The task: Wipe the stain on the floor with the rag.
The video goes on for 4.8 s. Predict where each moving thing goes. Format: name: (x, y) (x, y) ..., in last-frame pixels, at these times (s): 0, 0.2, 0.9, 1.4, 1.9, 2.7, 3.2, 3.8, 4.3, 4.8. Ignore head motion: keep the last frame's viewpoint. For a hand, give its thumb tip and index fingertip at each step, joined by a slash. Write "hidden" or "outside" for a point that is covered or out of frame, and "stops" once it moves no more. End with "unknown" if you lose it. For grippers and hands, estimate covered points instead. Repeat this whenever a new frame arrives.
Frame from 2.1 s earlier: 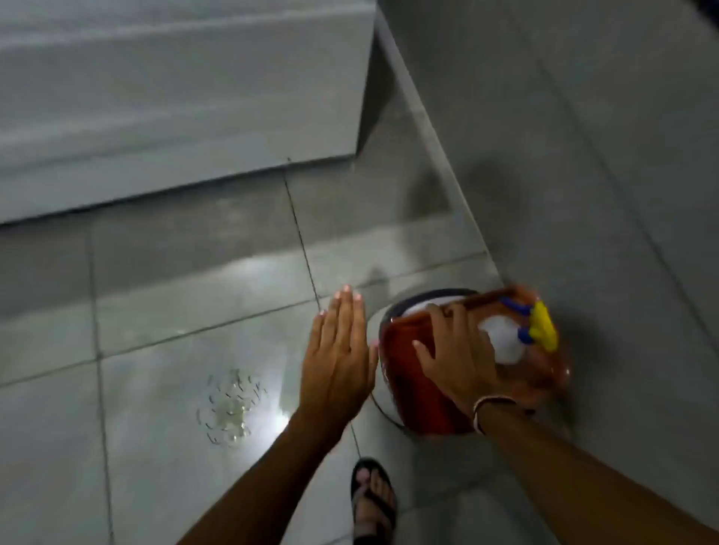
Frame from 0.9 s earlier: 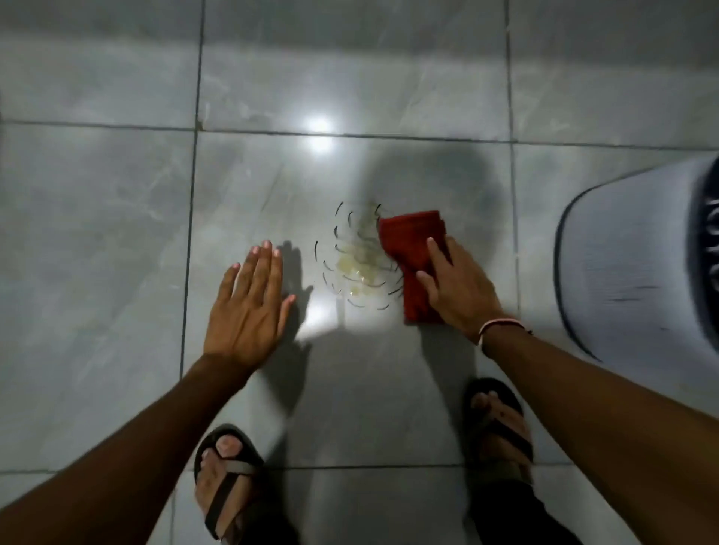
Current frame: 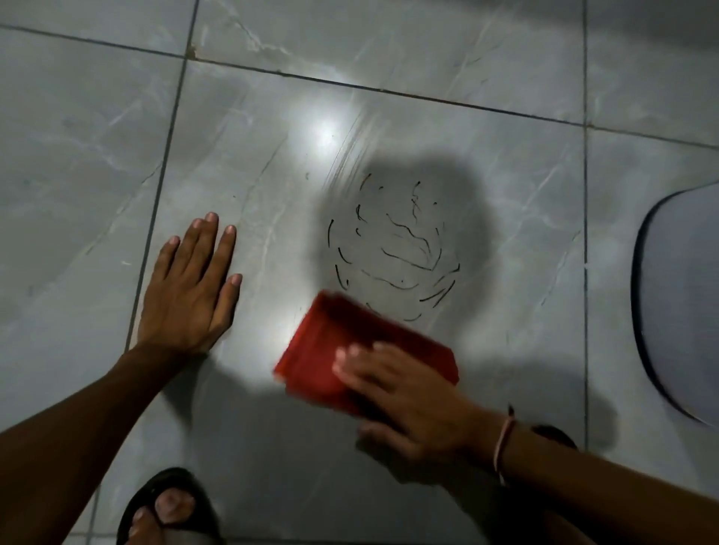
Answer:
red rag: (362, 355) (364, 334) (336, 434) (364, 179) (448, 151) (479, 120) (342, 337) (349, 449) (414, 203) (363, 315)
right hand: (357, 417)/(339, 359) (364, 377)/(340, 332) (363, 506)/(309, 438) (332, 224)/(345, 166) (417, 172)/(437, 130) (438, 112)/(475, 89) (359, 389)/(323, 327) (374, 538)/(323, 451) (384, 258)/(393, 189) (329, 416)/(342, 310)

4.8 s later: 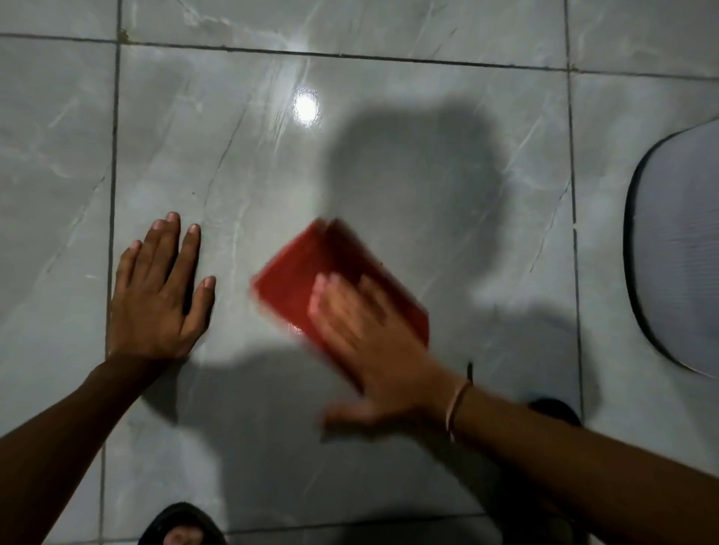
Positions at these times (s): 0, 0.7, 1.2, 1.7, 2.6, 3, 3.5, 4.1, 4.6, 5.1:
red rag: (340, 306) (498, 138) (351, 426) (441, 153) (324, 113) (256, 184) (463, 233) (254, 193) (409, 102) (361, 245)
left hand: (204, 277)/(183, 222) (204, 277)/(183, 222) (204, 278)/(183, 223) (203, 277)/(183, 223) (204, 276)/(182, 223) (204, 276)/(182, 224) (204, 276)/(182, 223) (206, 276)/(153, 220) (204, 278)/(156, 221) (205, 278)/(160, 223)
right hand: (318, 410)/(321, 300) (446, 156)/(507, 107) (341, 519)/(335, 413) (397, 181)/(439, 123) (297, 146)/(304, 89) (255, 210)/(219, 177) (441, 246)/(457, 202) (243, 226)/(213, 184) (404, 135)/(393, 82) (375, 287)/(342, 234)

